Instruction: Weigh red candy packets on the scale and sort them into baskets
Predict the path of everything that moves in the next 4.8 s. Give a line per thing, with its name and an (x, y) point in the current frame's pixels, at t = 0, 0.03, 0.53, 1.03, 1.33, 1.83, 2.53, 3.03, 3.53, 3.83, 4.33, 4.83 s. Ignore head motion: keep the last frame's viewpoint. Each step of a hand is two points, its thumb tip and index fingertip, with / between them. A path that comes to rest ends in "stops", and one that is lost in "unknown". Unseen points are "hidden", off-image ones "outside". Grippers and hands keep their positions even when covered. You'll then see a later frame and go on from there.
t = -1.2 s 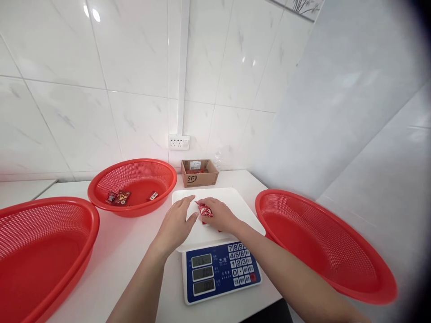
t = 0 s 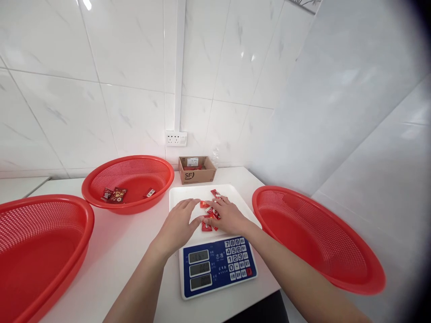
orange-red candy packet with yellow print: (205, 205) (205, 205) (213, 218) (212, 219) (212, 218) (212, 217) (211, 214) (211, 216) (210, 213) (209, 214) hidden hidden
small red candy packet: (207, 226) (206, 224) (205, 215) (199, 220) (197, 220) (194, 219) (194, 215) (193, 209) hidden hidden hidden hidden
left hand: (201, 215)/(201, 201) (202, 214)/(201, 201) (202, 215)/(202, 201) (193, 224)/(205, 225) (195, 221)/(205, 225) (192, 212)/(196, 211) (190, 218)/(198, 211) (198, 212)/(195, 205) (200, 207)/(200, 207) (199, 204)/(199, 210) (195, 198)/(193, 200) (208, 207)/(204, 209)
right hand: (204, 220)/(205, 202) (204, 218)/(205, 202) (210, 206)/(207, 200) (200, 210)/(200, 195) (200, 228)/(195, 207) (199, 213)/(200, 209) (205, 206)/(203, 202) (200, 208)/(194, 204) (201, 203)/(201, 204) (200, 203)/(200, 205) (255, 186)/(256, 188) (296, 200)/(296, 203)

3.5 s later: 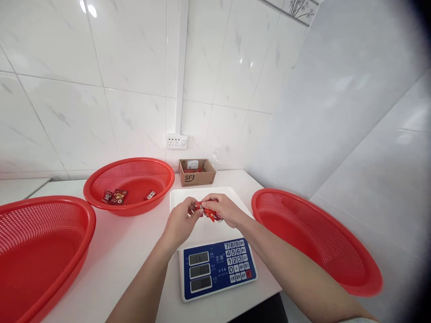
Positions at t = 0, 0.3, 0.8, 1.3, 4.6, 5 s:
left hand: (200, 208)/(200, 208) (200, 206)/(199, 212) (196, 200)/(194, 202) (209, 209)/(204, 210) (208, 226)/(212, 219) (209, 225)/(211, 219)
right hand: (202, 204)/(201, 206) (201, 205)/(201, 207) (255, 188)/(255, 190) (294, 203)/(295, 205) unknown

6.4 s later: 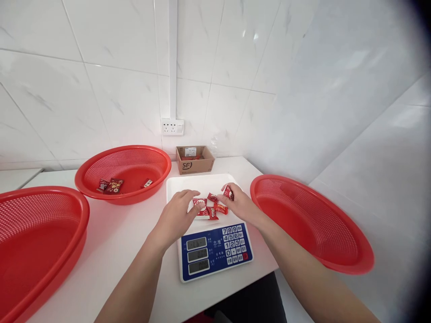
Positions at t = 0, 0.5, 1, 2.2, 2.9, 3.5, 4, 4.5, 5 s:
large red and white candy packet: (228, 192) (210, 200) (212, 200) (214, 201) (209, 198) (215, 202) (214, 207) (206, 199) (214, 205)
left hand: (203, 202)/(203, 195) (201, 193)/(199, 205) (202, 193)/(197, 208) (205, 194)/(198, 210) (214, 204)/(211, 190) (215, 196)/(213, 199) (200, 192)/(196, 208) (191, 185)/(195, 196) (205, 192)/(206, 210)
right hand: (218, 194)/(220, 193) (215, 202)/(212, 201) (222, 196)/(227, 212) (222, 207)/(226, 217) (226, 199)/(227, 202) (221, 200)/(221, 208) (219, 207)/(223, 223) (219, 201)/(216, 215) (224, 200)/(220, 218)

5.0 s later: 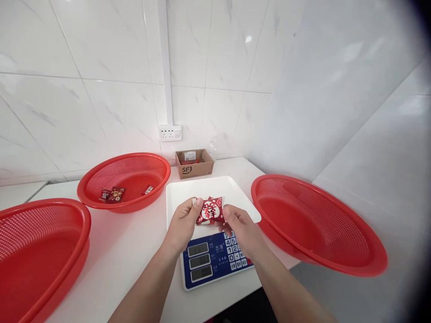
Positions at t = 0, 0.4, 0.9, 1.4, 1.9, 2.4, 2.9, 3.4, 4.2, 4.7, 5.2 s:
large red and white candy packet: (211, 211) (213, 218) (209, 199) (215, 217) (196, 197) (187, 205) (195, 204) (195, 210) hidden hidden hidden
orange-red candy packet with yellow print: (221, 213) (221, 213) (221, 213) (221, 213) (221, 213) (219, 209) (217, 206) (209, 202) hidden hidden hidden
small red candy packet: hidden hidden hidden hidden (213, 203) (212, 202) (212, 201) (204, 198) hidden hidden hidden
small red candy packet: (212, 220) (212, 220) (212, 220) (212, 220) (212, 220) (216, 214) (218, 214) (217, 214) (225, 209) (227, 206) (225, 205)
left hand: (202, 198)/(203, 215) (208, 202)/(203, 221) (210, 202)/(214, 205) (212, 211)/(213, 221) (189, 194)/(189, 204) (188, 202)/(189, 196) (205, 224)/(204, 213) (205, 222)/(202, 196) (227, 212)/(222, 201) (230, 203)/(222, 188) (227, 215)/(222, 190)
right hand: (221, 206)/(218, 223) (222, 204)/(231, 224) (222, 200)/(220, 217) (221, 206)/(228, 220) (227, 201)/(226, 210) (218, 219)/(208, 212) (226, 208)/(214, 205) (219, 201)/(207, 193) (260, 245)/(250, 239) (265, 248)/(253, 242) (266, 253)/(255, 248)

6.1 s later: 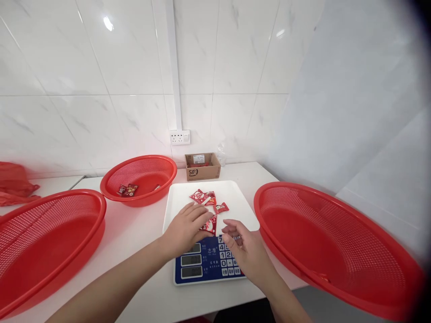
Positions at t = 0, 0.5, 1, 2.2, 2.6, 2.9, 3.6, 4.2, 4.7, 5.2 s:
large red and white candy packet: (199, 196) (199, 196) (199, 196) (201, 199) (201, 193) (211, 204) (225, 221) (223, 216) (213, 241) (189, 202)
large red and white candy packet: (209, 224) (212, 232) (212, 239) (201, 216) stops
left hand: (213, 234)/(215, 218) (206, 223)/(203, 238) (210, 224)/(207, 242) (188, 205)/(203, 194) (197, 194)/(204, 191) (207, 199)/(209, 187) (221, 212)/(218, 229) (220, 212)/(217, 232) (215, 244)/(212, 256) (193, 206)/(194, 195)
right hand: (223, 232)/(222, 226) (217, 226)/(227, 241) (218, 224)/(229, 243) (214, 208)/(214, 206) (222, 208)/(218, 206) (221, 199)/(220, 199) (235, 206)/(235, 224) (234, 203)/(236, 222) (216, 242)/(215, 260) (223, 240)/(217, 242)

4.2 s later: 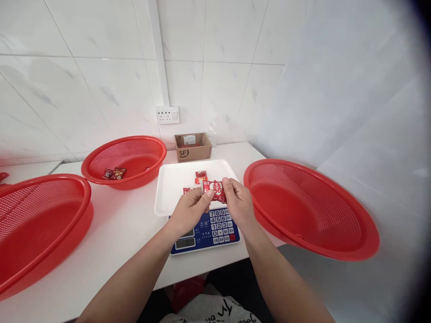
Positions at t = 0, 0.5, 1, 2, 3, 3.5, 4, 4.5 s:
large red and white candy packet: (214, 190) (204, 214) (179, 180) (183, 178) stops
orange-red candy packet with yellow print: (201, 180) (201, 180) (201, 180) (211, 183) (203, 199) (201, 168) (195, 180) (195, 180)
left hand: (211, 187)/(208, 206) (206, 217)/(204, 228) (184, 183)/(184, 174) (206, 181)/(208, 186) (200, 194)/(191, 209) (178, 163)/(178, 176) (160, 167)/(162, 176) (181, 171)/(182, 173)
right hand: (224, 178)/(226, 196) (208, 215)/(206, 231) (214, 213)/(208, 216) (223, 203)/(219, 201) (209, 192)/(217, 208) (206, 164)/(212, 176) (207, 173)/(203, 172) (202, 168)/(195, 170)

